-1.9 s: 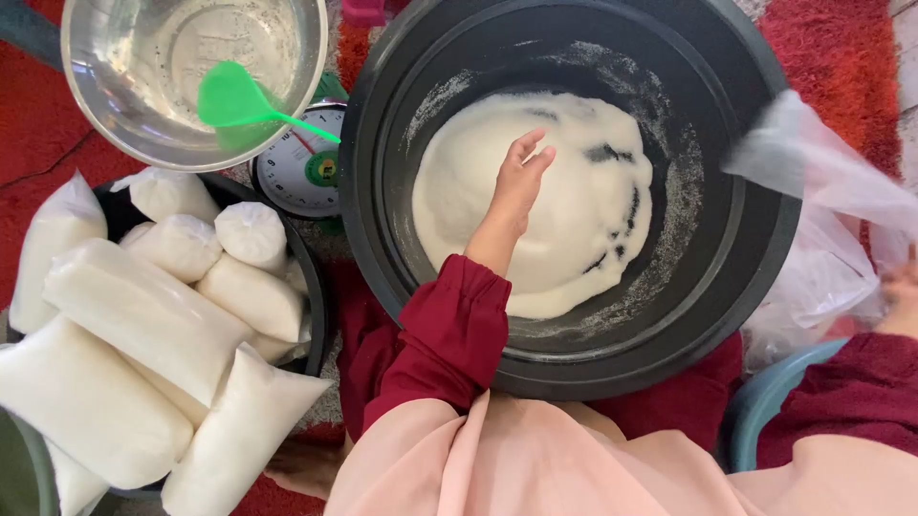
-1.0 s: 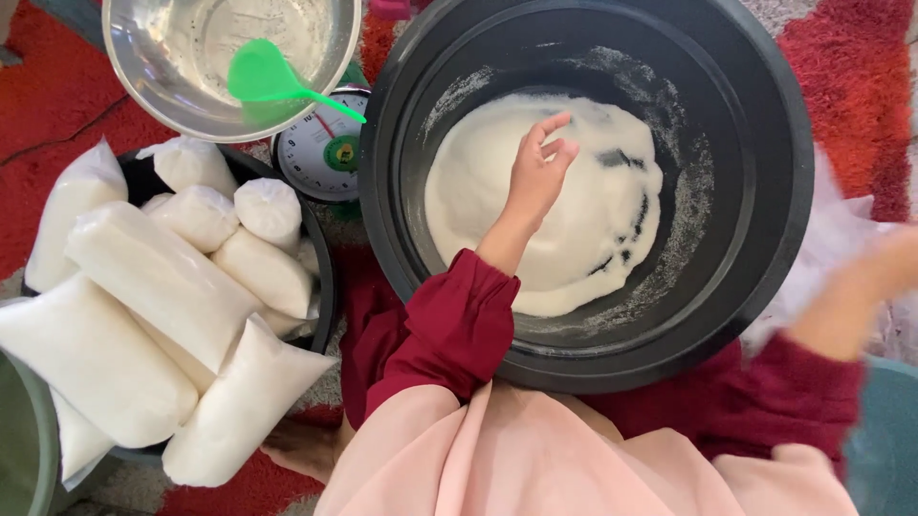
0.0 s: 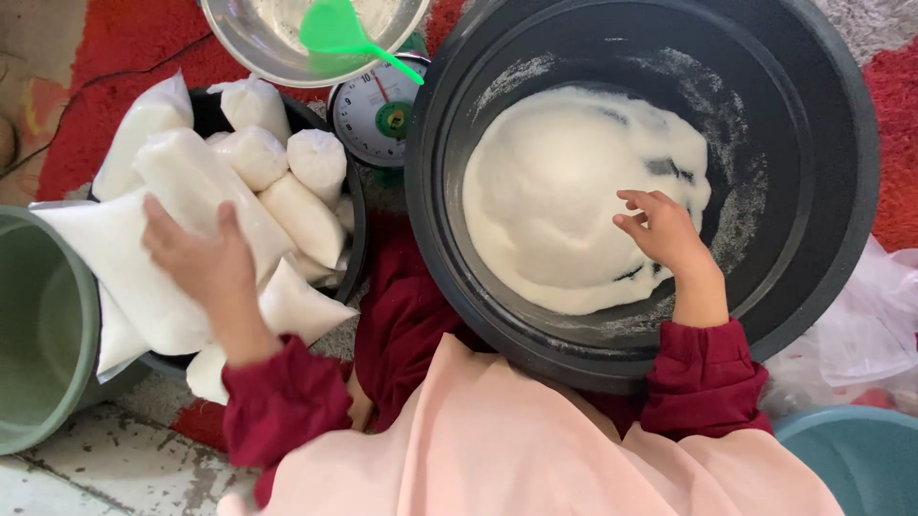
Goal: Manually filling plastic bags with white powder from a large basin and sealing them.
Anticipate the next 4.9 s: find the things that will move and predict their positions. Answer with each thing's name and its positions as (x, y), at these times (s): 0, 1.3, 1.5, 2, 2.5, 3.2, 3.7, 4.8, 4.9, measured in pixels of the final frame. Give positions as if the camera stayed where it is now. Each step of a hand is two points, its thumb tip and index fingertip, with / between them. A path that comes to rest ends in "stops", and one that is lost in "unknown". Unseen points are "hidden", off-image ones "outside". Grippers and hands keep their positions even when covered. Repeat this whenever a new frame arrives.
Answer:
clear plastic bag of white powder: (212, 201) (352, 161) (594, 176) (657, 182) (669, 180) (627, 181) (619, 191) (617, 200) (616, 200)
left hand: (227, 208)/(150, 199) (428, 221)/(303, 202) (614, 251)/(524, 164) (614, 223)/(636, 139) (667, 190)/(679, 164) (629, 172)/(627, 169) (617, 179)/(614, 177) (618, 191)/(615, 185) (617, 190)/(614, 185)
right hand: (620, 221)/(621, 198) (613, 236)/(629, 160) (608, 282)/(641, 158) (607, 225)/(681, 158) (619, 198)/(707, 153) (577, 205)/(647, 160) (638, 171)/(637, 167) (636, 178)/(632, 172) (637, 179)/(630, 167)

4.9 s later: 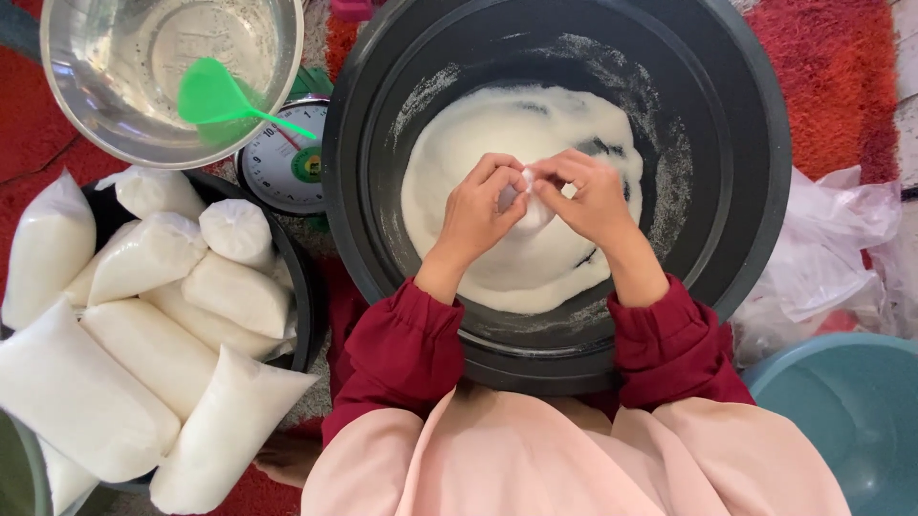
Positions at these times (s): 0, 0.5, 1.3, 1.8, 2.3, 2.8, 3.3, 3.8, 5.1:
left hand: (525, 198)/(520, 194) (521, 205)/(516, 202) (510, 205)/(510, 201) (518, 202)/(519, 191) (514, 200)/(517, 198) (507, 186)/(507, 187) (507, 189)/(511, 186) (516, 189)/(512, 188) (510, 178)/(507, 157)
right hand: (541, 182)/(531, 173) (533, 186)/(529, 186) (534, 187)/(525, 183) (533, 191)/(532, 183) (536, 201)/(542, 200) (536, 198)/(536, 191) (531, 193)/(532, 195) (529, 188)/(532, 186) (532, 189)/(536, 188)

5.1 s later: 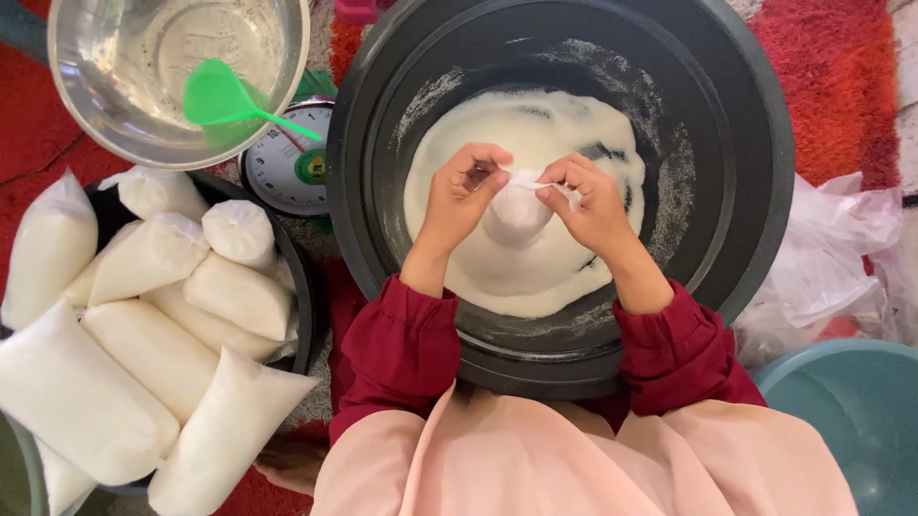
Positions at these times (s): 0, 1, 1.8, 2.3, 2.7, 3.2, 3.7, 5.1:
clear plastic bag of white powder: (518, 209) (522, 206) (525, 210) (531, 213) (531, 208) (534, 206) (538, 206) (533, 170)
left hand: (514, 179)/(511, 158) (510, 171)/(520, 166) (491, 175)/(509, 171) (534, 208)/(526, 209) (533, 209)/(524, 210) (533, 212)/(525, 213) (532, 210)/(526, 213) (433, 148)/(473, 178)
right hand: (535, 190)/(539, 188) (559, 175)/(560, 176) (565, 193)/(572, 192) (559, 213)/(560, 219) (538, 196)/(544, 170) (532, 209)/(533, 177) (581, 163)/(582, 155) (552, 200)/(509, 205)

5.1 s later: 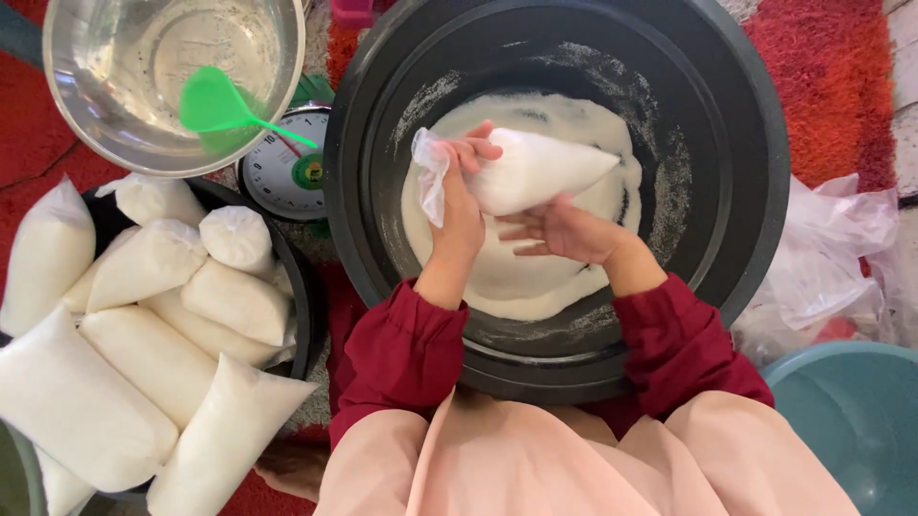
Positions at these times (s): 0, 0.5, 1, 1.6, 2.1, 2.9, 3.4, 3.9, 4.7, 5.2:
clear plastic bag of white powder: (534, 169) (582, 150) (626, 143) (656, 136) (668, 137) (675, 142) stops
left hand: (434, 147)/(474, 177) (452, 152)/(487, 174) (472, 168)/(505, 148) (500, 160)/(536, 137) (508, 154)/(553, 135) (515, 152)/(563, 135) (518, 153)/(566, 133) (514, 152)/(565, 132) (514, 151)/(568, 130) (516, 152)/(558, 135)
right hand: (552, 198)/(509, 204) (699, 140)/(632, 121) (701, 142)/(764, 119) (741, 138)/(817, 117) (762, 143)/(832, 119) (774, 138)/(858, 120) (780, 139)/(845, 122) (788, 131)/(851, 110) (790, 124)/(844, 100) (765, 105)/(811, 94)

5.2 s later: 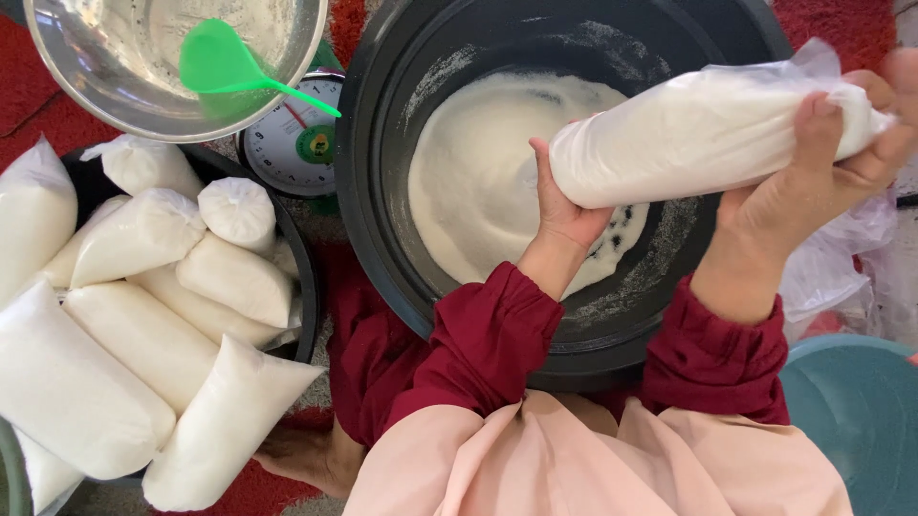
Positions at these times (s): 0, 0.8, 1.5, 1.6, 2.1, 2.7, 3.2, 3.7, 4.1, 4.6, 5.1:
clear plastic bag of white powder: (709, 133) (702, 137) (699, 136) (696, 137) (689, 136) (690, 135) (691, 134) (684, 138) (681, 135) (674, 139) (674, 133)
right hand: (816, 103)/(872, 94) (834, 84)/(836, 91) (829, 78)/(841, 81) (830, 81)/(842, 82) (804, 65)/(812, 54) (828, 65)/(833, 68) (815, 60)/(824, 66) (771, 68)/(801, 65) (763, 62)/(794, 60) (731, 59)/(770, 75) (735, 50)/(765, 61)

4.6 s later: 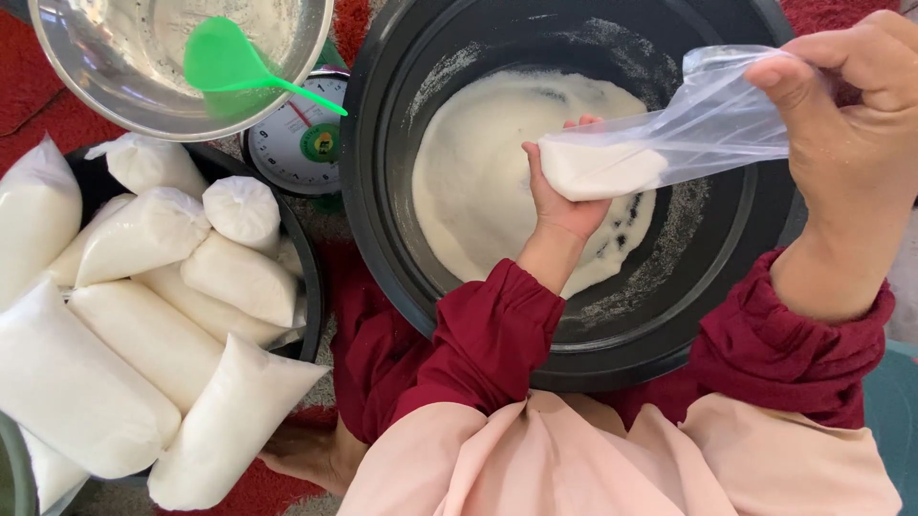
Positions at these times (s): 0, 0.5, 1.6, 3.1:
clear plastic bag of white powder: (680, 136) (679, 130) (662, 94) (688, 89)
left hand: (519, 143)/(564, 124) (517, 145)/(564, 122) (528, 177)/(600, 157) (501, 116)/(532, 104)
right hand: (739, 54)/(779, 70) (743, 45)/(774, 56) outside (878, 8)/(839, 59)

